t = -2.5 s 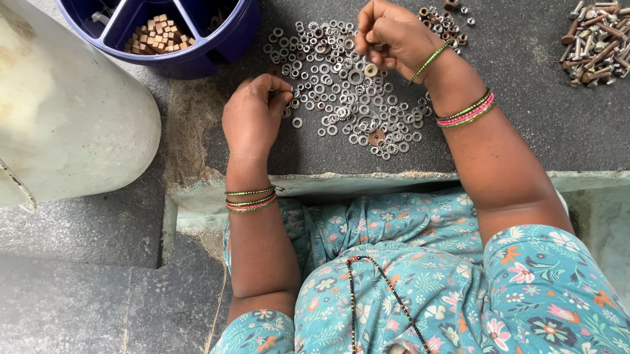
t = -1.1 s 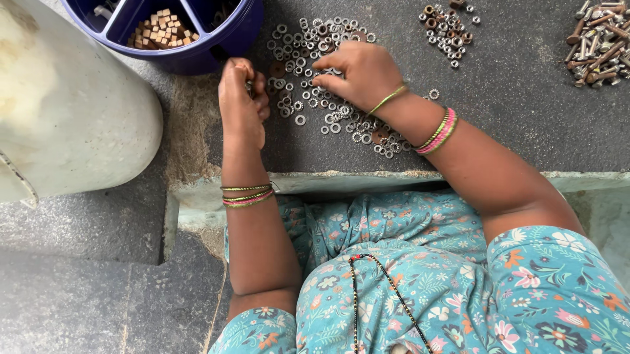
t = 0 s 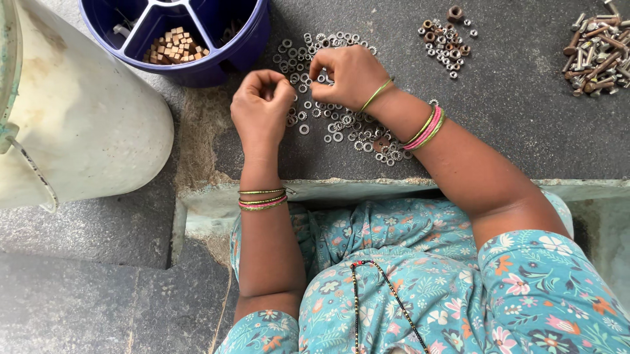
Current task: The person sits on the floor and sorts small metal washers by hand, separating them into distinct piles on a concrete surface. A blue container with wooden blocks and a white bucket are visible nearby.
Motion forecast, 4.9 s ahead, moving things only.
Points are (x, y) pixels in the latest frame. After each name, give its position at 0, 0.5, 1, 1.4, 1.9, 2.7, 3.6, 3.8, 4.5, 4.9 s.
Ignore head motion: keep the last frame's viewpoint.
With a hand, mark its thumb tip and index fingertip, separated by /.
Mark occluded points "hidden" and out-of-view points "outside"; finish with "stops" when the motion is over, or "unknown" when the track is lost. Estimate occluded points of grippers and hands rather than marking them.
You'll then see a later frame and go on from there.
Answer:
pile of silver washers: (333, 103) (333, 103) (333, 103) (333, 103) (383, 109) (376, 100) stops
left hand: (281, 82)/(279, 81) (352, 101)/(347, 71) (423, 167)/(422, 108) (416, 152)/(414, 113) (341, 99)/(330, 61) (347, 109)/(342, 87) (348, 103)/(340, 96) (332, 85)/(325, 86) (329, 96)/(324, 90) (354, 99)/(351, 91)
right hand: (313, 85)/(316, 76) (340, 67)/(313, 72) unknown

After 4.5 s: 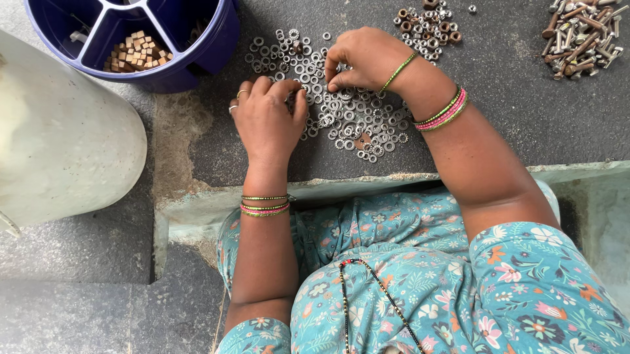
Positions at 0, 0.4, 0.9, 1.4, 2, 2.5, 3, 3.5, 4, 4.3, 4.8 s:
left hand: (302, 93)/(296, 88) (328, 95)/(324, 86) (331, 100)/(332, 83) (333, 98)/(329, 89) (234, 59)/(242, 60) (249, 64)/(246, 48) (264, 69)/(265, 58) (229, 56)/(233, 55) (245, 75)/(240, 58) (252, 76)/(251, 68) (262, 78)/(256, 69)
right hand: (330, 91)/(332, 76) (353, 4)/(353, 12) (326, 54)/(330, 45) (309, 47)/(305, 36) (308, 16)/(314, 13) (294, 48)/(298, 42) (287, 52)/(278, 43) (285, 41)/(283, 37) (291, 15)/(292, 21) (274, 49)/(280, 42) (278, 69)/(283, 55)

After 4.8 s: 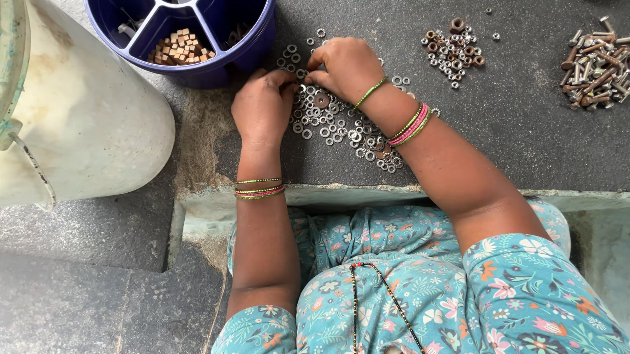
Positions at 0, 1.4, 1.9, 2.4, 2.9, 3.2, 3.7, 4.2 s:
pile of metal nuts: (453, 51) (453, 51) (453, 51) (453, 51) (453, 51) (456, 57) (468, 52) (471, 40)
left hand: (294, 86)/(290, 78) (241, 66)/(251, 81) (350, 78)/(346, 51) (436, 153)/(447, 118) (425, 140)/(428, 107) (425, 140)/(427, 107) (430, 135)/(426, 103) (432, 149)/(430, 115)
right hand: (308, 80)/(315, 68) (335, 37)/(328, 54) (331, 37)/(298, 79) (538, 4)/(539, 11) (510, 12)/(502, 29) (480, 22)/(489, 15) (448, 103)/(505, 30) (436, 34)/(460, 9)

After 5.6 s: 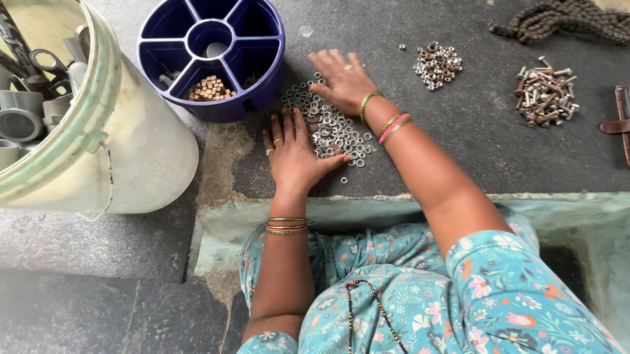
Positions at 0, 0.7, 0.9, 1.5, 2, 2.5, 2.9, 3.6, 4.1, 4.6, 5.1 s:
left hand: (349, 161)/(293, 106) (345, 156)/(302, 109) (345, 156)/(305, 111) stops
right hand: (312, 91)/(316, 60) (352, 119)/(352, 112) (353, 113)/(353, 104) (354, 125)/(349, 118) (362, 91)/(361, 84) (367, 123)/(373, 113) (374, 149)/(370, 142) (361, 137)/(358, 129) (377, 162)/(377, 140) (365, 127)/(367, 118) (363, 155)/(359, 148)

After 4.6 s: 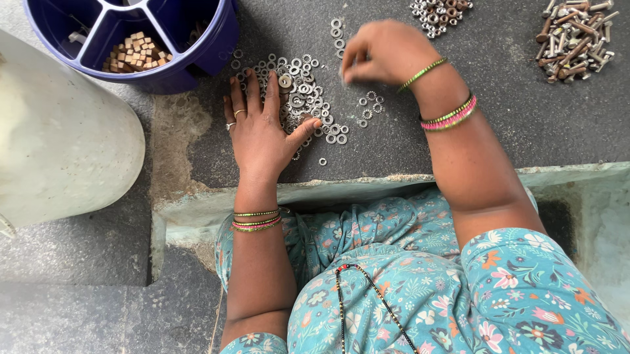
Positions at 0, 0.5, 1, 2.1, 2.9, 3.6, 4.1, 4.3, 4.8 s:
left hand: (322, 125)/(273, 71) (322, 125)/(273, 71) (321, 124)/(271, 71) (318, 118)/(273, 71) (325, 132)/(274, 72) (326, 140)/(271, 73) stops
right hand: (348, 83)/(349, 71) (346, 120)/(340, 112) (337, 71)/(340, 59) (329, 113)/(325, 104) (349, 84)/(351, 77) (327, 120)/(323, 111) (338, 110)/(331, 102) (326, 106)/(321, 98) (354, 84)/(355, 74)

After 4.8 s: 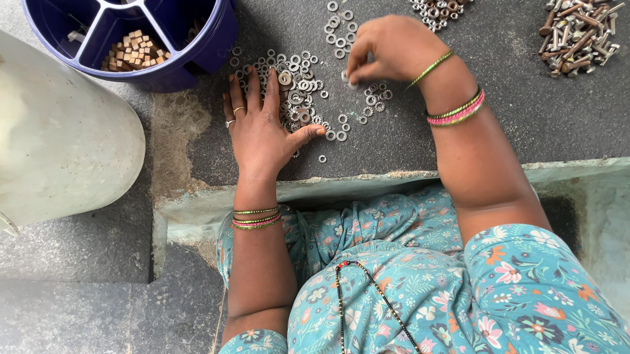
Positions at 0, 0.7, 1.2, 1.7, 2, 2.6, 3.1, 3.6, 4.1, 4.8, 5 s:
large rusty brown washer: hidden hidden hidden hidden hidden hidden hidden hidden (313, 119) (336, 109) (336, 110)
left hand: (327, 136)/(271, 71) (327, 137)/(271, 71) (327, 136)/(272, 69) (324, 128)/(273, 70) (312, 112)/(271, 69) (314, 113)/(271, 70) (310, 112)/(271, 70) (320, 158)/(286, 71) (327, 158)/(280, 68) (333, 167)/(294, 73) (336, 156)/(287, 71)
right hand: (353, 82)/(354, 72) (361, 98)/(359, 68) (343, 68)/(343, 55) (345, 127)/(335, 124) (342, 129)/(333, 125) (364, 121)/(356, 111) (353, 76)/(355, 66) (345, 114)/(338, 102) (333, 123)/(319, 116) (361, 107)/(338, 94) (351, 94)/(341, 84)

